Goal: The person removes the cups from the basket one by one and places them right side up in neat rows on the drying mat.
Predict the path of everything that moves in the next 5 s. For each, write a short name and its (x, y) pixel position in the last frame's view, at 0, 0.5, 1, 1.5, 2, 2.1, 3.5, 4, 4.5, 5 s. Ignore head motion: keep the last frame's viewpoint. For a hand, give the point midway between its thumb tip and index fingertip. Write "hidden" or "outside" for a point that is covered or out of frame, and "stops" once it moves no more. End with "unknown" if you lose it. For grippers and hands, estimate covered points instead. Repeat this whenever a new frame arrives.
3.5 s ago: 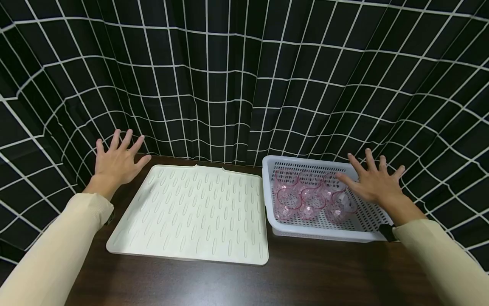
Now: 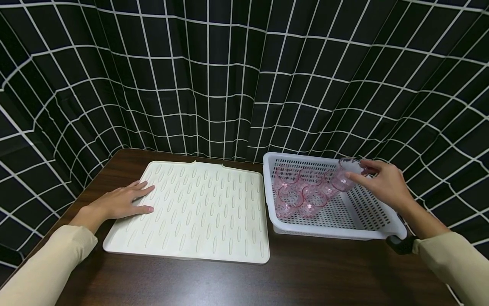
clear pink cup: (347, 175) (321, 169) (290, 172) (260, 183) (242, 211) (240, 217) (240, 222) stops
right hand: (359, 168) (333, 163) (299, 168) (268, 181) (248, 208) (246, 213) (314, 158) (336, 160) (337, 174) (338, 177)

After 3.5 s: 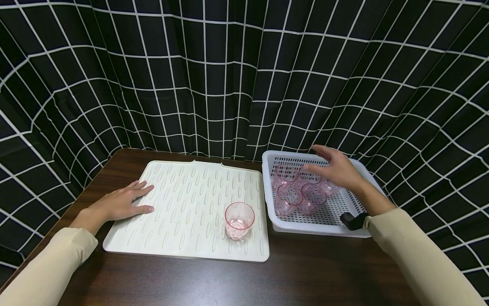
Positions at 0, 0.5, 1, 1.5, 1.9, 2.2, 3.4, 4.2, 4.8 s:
clear pink cup: (329, 186) (329, 186) (329, 186) (330, 180) (333, 174) (335, 165) (277, 151) (242, 167) (235, 178)
right hand: (313, 156) (335, 158) (336, 172) (338, 175) (341, 165) (344, 155) (281, 143) (244, 159) (238, 175)

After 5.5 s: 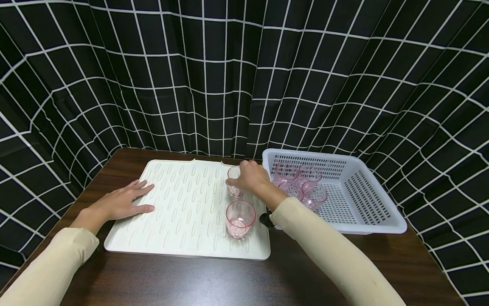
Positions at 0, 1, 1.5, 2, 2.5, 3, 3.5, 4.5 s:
clear pink cup: (313, 196) (313, 196) (313, 196) (313, 196) (313, 196) (312, 196) (314, 189) (281, 155)
right hand: (238, 180) (273, 162) (303, 177) (319, 187) (317, 192) (316, 194) (321, 180) (286, 149)

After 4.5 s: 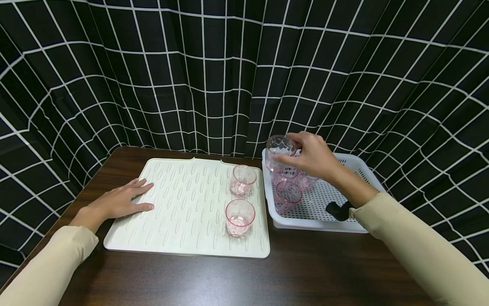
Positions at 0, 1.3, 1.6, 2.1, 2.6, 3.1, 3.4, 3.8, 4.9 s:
clear pink cup: (280, 154) (198, 201) (196, 212) stops
clear pink cup: (306, 181) (306, 181) (306, 181) (306, 181) (306, 181) (306, 181) (306, 181) (309, 176) (311, 157)
right hand: (285, 148) (202, 195) (201, 206) (200, 206) (244, 168) (297, 164) (306, 166) (311, 169) (318, 148)

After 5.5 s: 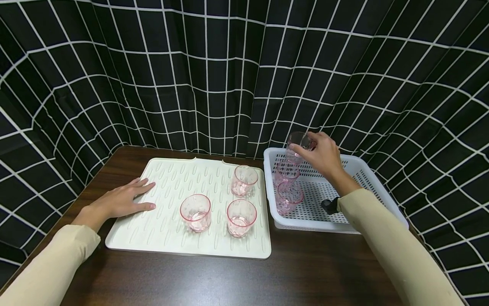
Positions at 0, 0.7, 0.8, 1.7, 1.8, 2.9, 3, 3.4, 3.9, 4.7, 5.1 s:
clear pink cup: (298, 148) (264, 141) (257, 140) (213, 166) (210, 171) (209, 177) stops
right hand: (304, 140) (267, 133) (260, 133) (214, 161) (211, 166) (222, 148) (231, 145) (270, 162) (290, 187) (294, 195) (292, 190)

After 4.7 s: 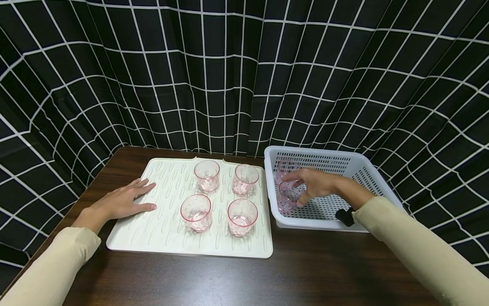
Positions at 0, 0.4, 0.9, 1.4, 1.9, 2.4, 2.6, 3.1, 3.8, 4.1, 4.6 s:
clear pink cup: (290, 195) (289, 192) (289, 176) (281, 168) (249, 162) (207, 170) (193, 175) (164, 191) (158, 209) stops
right hand: (295, 194) (293, 189) (293, 171) (285, 159) (255, 153) (210, 164) (194, 168) (165, 185) (157, 202) (159, 200) (196, 155)

